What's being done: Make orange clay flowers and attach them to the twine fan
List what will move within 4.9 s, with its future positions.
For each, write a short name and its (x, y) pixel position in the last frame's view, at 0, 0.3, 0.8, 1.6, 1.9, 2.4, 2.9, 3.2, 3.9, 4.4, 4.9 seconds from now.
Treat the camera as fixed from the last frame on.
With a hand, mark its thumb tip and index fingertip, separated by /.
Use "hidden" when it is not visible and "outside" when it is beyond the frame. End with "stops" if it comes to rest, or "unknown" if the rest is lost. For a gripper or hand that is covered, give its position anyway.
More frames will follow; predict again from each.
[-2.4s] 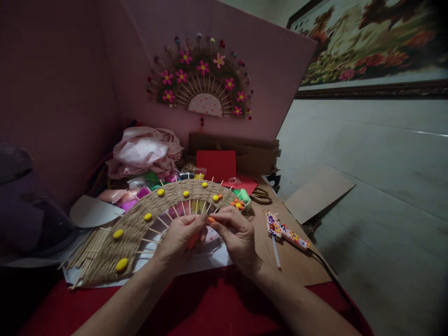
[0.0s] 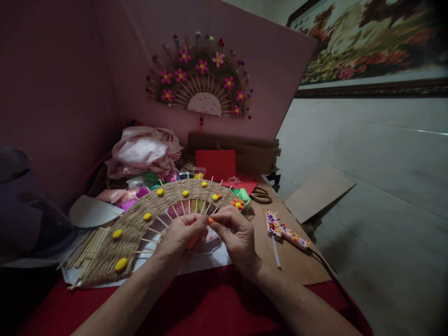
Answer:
small orange clay petal: (211, 221) (212, 220) (212, 219) (210, 219) (211, 219) (222, 203) (219, 201) stops
left hand: (208, 215)/(205, 231) (210, 216)/(207, 229) (211, 217)/(208, 229) (210, 215)/(209, 228) (210, 216)/(209, 225) (208, 218)/(209, 222) (202, 221)/(205, 223) (200, 223)/(202, 225) stops
right hand: (212, 223)/(210, 221) (212, 222)/(211, 219) (213, 221)/(213, 220) (214, 221)/(210, 218) (213, 222)/(210, 219) (224, 205)/(222, 205) (221, 202)/(222, 202) (221, 201)/(221, 202) (220, 202)/(220, 199) (223, 204)/(221, 203) (219, 203)/(222, 203)

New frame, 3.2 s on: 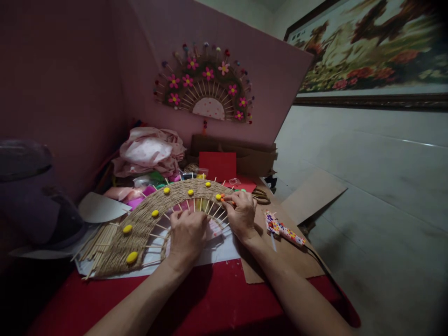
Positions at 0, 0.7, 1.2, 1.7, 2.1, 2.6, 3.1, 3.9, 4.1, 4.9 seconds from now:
left hand: (205, 220)/(207, 222) (204, 222)/(206, 223) (203, 222)/(206, 224) (203, 221)/(206, 224) (203, 222)/(206, 223) (203, 221)/(206, 224) (204, 220)/(207, 223) (204, 221)/(207, 225) (205, 219)/(207, 224) (197, 200)/(201, 194)
right hand: (224, 200)/(224, 201) (223, 201)/(224, 198) (226, 202)/(225, 202) (223, 202)/(226, 202) (224, 200)/(226, 202) (225, 209)/(222, 199) (227, 208)/(224, 199) (227, 209)/(224, 201) (228, 208)/(224, 201) (203, 213)/(204, 202)

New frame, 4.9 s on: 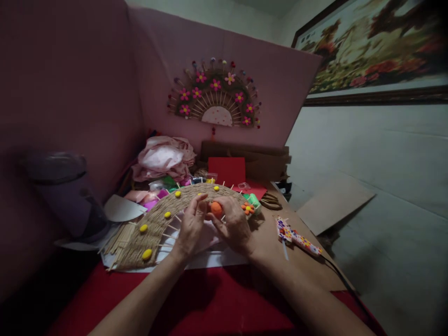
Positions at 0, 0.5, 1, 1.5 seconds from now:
orange clay ball: (216, 209) (224, 225) (221, 228) (220, 231)
purple thermos lid: (56, 166) (67, 168) (62, 161) hidden
left hand: (205, 202)/(210, 197) (99, 162)/(16, 136) (88, 162)/(51, 142) (153, 185)/(150, 168)
right hand: (212, 215)/(212, 204) (219, 228)/(218, 215) (217, 232)/(216, 219) (217, 235)/(214, 222)

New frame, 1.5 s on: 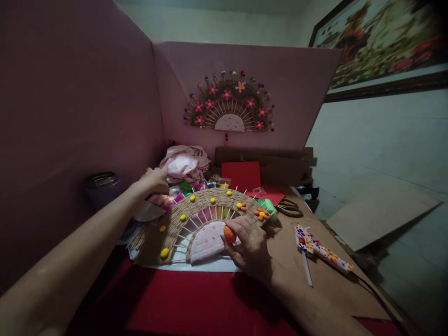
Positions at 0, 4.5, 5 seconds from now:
orange clay ball: (230, 234) (236, 225) (236, 227)
left hand: (171, 189)/(169, 174) (136, 197)/(108, 186) (138, 190)/(112, 185)
right hand: (227, 238)/(223, 224) (232, 228)/(232, 217) (232, 229)/(231, 218)

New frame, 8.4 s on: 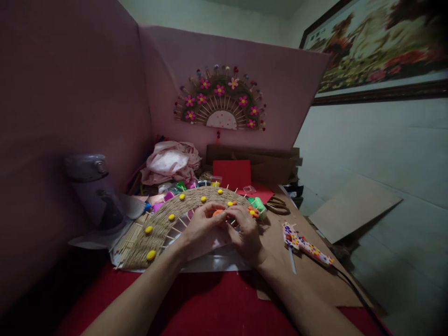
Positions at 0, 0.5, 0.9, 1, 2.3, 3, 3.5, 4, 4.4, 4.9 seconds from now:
twine fan with yellow clay dots: (192, 217) (192, 217) (192, 217) (192, 217) (192, 217) (198, 223) (207, 234) (207, 232) (210, 230) (210, 229)
left hand: (227, 214)/(225, 209) (227, 215)/(224, 213) (227, 215)/(223, 213) (226, 215)/(223, 214) (201, 214)/(200, 214) (210, 224)/(206, 222) (212, 232)/(213, 223) unknown
right hand: (225, 221)/(224, 214) (227, 221)/(224, 214) (228, 223)/(224, 218) (227, 224)/(222, 217) (233, 216)/(228, 215) (215, 237)/(212, 235) (215, 240)/(209, 235) (217, 240)/(211, 235) (215, 246)/(208, 240) (223, 247)/(212, 235)

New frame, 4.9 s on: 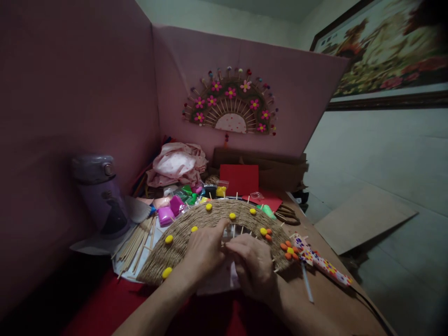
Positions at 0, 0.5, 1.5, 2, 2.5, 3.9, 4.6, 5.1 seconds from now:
twine fan with yellow clay dots: (218, 238) (218, 187) (215, 149) (221, 155) (220, 185) (215, 219) stops
orange clay ball: hidden hidden hidden hidden hidden hidden (218, 222) (232, 225)
plastic pack of multicolored clay: (228, 202) (228, 202) (231, 217) (229, 217) (243, 226) (243, 226) (243, 226) hidden
left hand: (224, 245)/(229, 226) (228, 195)/(223, 175) (230, 157)/(223, 135) (234, 165)/(229, 142) (232, 189)/(228, 171) (223, 224)/(223, 211) (227, 197)/(230, 208) (238, 210)/(240, 216)
right hand: (236, 262)/(225, 250) (232, 273)/(232, 279) (251, 221)/(264, 207) (247, 220)/(260, 213) unknown

